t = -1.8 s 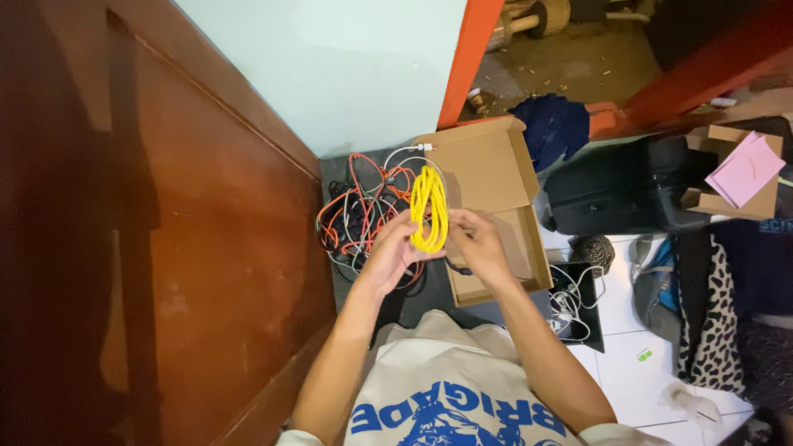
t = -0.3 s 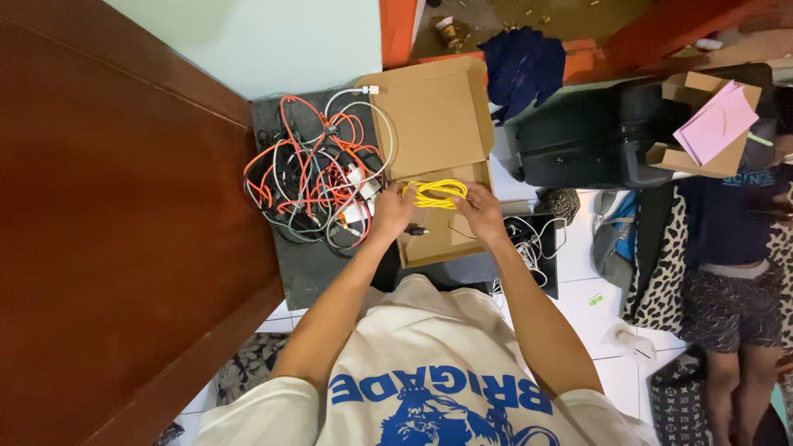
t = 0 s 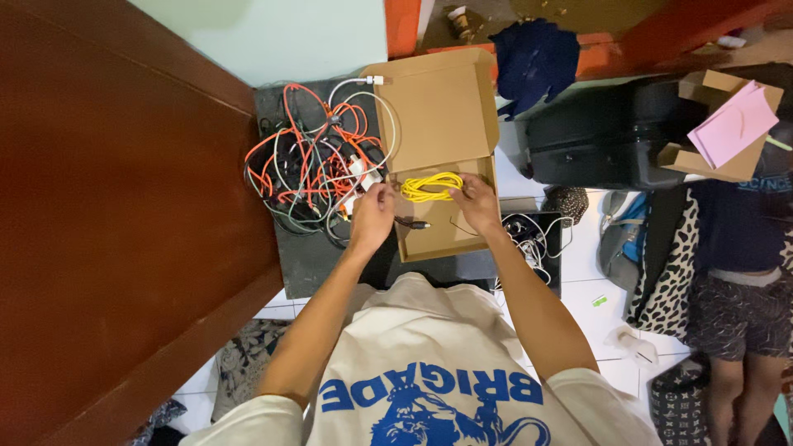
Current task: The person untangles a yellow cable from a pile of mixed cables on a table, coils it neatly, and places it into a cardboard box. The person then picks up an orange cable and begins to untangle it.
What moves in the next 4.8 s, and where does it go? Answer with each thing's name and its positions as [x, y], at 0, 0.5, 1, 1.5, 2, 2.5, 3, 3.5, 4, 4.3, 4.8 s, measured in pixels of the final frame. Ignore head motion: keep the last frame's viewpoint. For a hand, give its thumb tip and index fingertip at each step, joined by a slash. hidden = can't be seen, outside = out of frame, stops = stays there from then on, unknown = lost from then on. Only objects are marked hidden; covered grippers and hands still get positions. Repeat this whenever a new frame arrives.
coiled yellow cable: [431, 187] [423, 182] [392, 194] stops
thick orange cable: [325, 177] [325, 177] [325, 177] [325, 177] [325, 177] [325, 177] [330, 186] [311, 179] [297, 166] [296, 147] [314, 102]
tangled pile of mixed cables: [316, 161] [316, 161] [316, 161] [326, 163] [316, 166] [310, 169] [312, 176] [315, 179] [305, 186] [304, 194] [286, 188]
black cable: [408, 223] [408, 223] [408, 223] [386, 194] [316, 186] [248, 193] [179, 176] [283, 147] [29, 246] stops
left hand: [389, 192]/[389, 192] [369, 206]/[373, 204] [346, 210]/[349, 209] [312, 215]/[315, 214] [292, 210]/[281, 197] [292, 196]/[271, 170] [310, 202]/[310, 199] [263, 187]/[264, 188] [217, 170]/[218, 176] [175, 164]/[190, 171] [293, 193]/[301, 180]
right hand: [452, 191]/[457, 179] [443, 185]/[453, 173] [439, 189]/[439, 186] [370, 213]/[375, 200] [320, 204]/[312, 193] [289, 201]/[275, 196] [302, 171]/[287, 166] [355, 177]/[349, 179] [302, 195]/[308, 165] [286, 187]/[287, 184] [254, 145]/[248, 155]

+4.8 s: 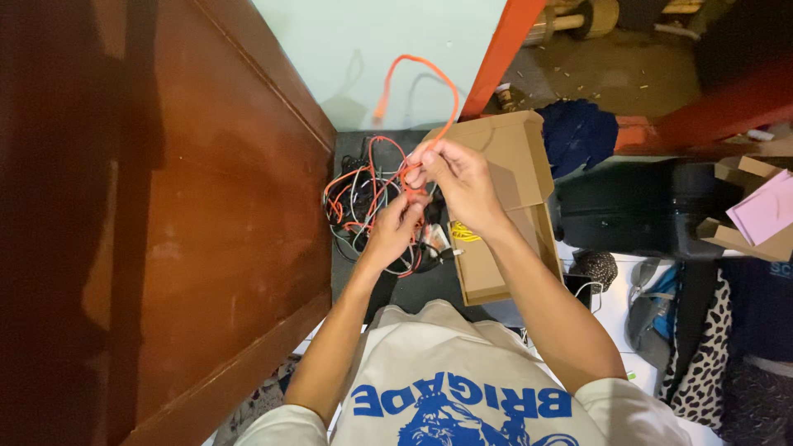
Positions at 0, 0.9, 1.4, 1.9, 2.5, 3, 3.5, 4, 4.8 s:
thick orange cable: [436, 134] [379, 164] [383, 171] [393, 157] [432, 148] [408, 149] [417, 154] [415, 170] [406, 167]
tangled pile of mixed cables: [375, 208] [381, 232] [368, 225] [351, 210] [346, 218] [341, 232] [349, 230] stops
left hand: [415, 205]/[419, 196] [382, 155]/[393, 159] [371, 162]/[391, 159] [390, 201]/[388, 184] [357, 179]/[361, 170] [365, 191]/[377, 171] [313, 173]/[333, 185] [353, 178]/[360, 205] [348, 163]/[367, 172]
right hand: [430, 153]/[417, 162] [394, 222]/[396, 214] [401, 217]/[395, 212] [402, 165]/[394, 167] [458, 133]/[447, 134] [424, 138]/[410, 148] [490, 114]/[479, 116] [481, 168]/[473, 183] [443, 195]/[438, 194]

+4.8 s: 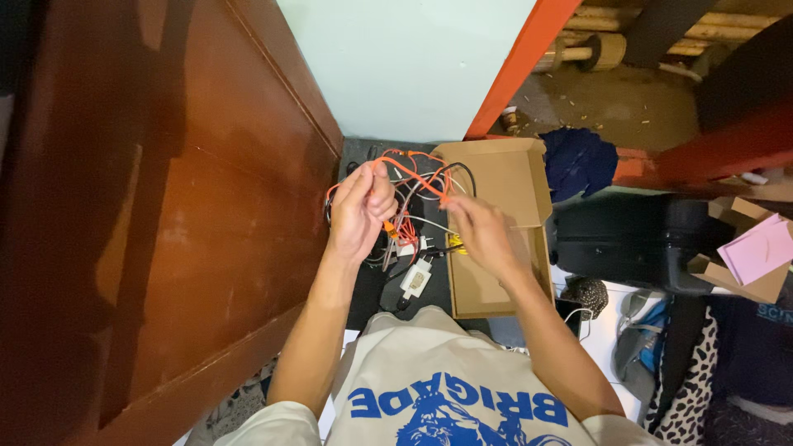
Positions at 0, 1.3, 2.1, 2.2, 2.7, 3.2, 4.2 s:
thick orange cable: [415, 177] [414, 167] [430, 183] [432, 188] [436, 191] [420, 188] [399, 192]
left hand: [364, 168]/[382, 178] [345, 175]/[371, 179] [400, 179]/[408, 201] [402, 180]/[409, 202] [410, 179]/[416, 202] [391, 169]/[400, 190] [324, 153]/[343, 174]
right hand: [450, 207]/[445, 206] [483, 179]/[478, 175] [442, 202]/[435, 195] [438, 203]/[432, 195] [437, 208]/[436, 186] [441, 207]/[432, 193] [481, 218]/[489, 197]

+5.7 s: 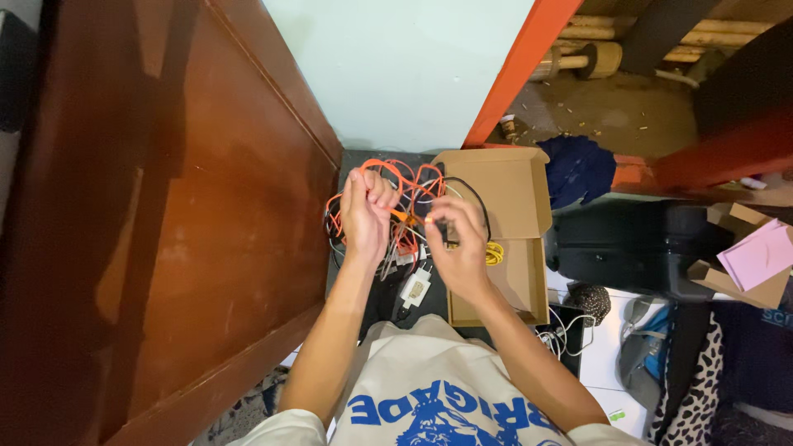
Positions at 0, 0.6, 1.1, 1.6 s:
thick orange cable: [388, 183] [419, 198] [428, 198] [429, 203]
left hand: [352, 170]/[368, 190] [393, 183]/[415, 181] [404, 195]/[415, 213] [418, 204]/[428, 218]
right hand: [429, 225]/[432, 215] [413, 234]/[417, 222] [420, 220]/[428, 220] [426, 218]/[426, 210]

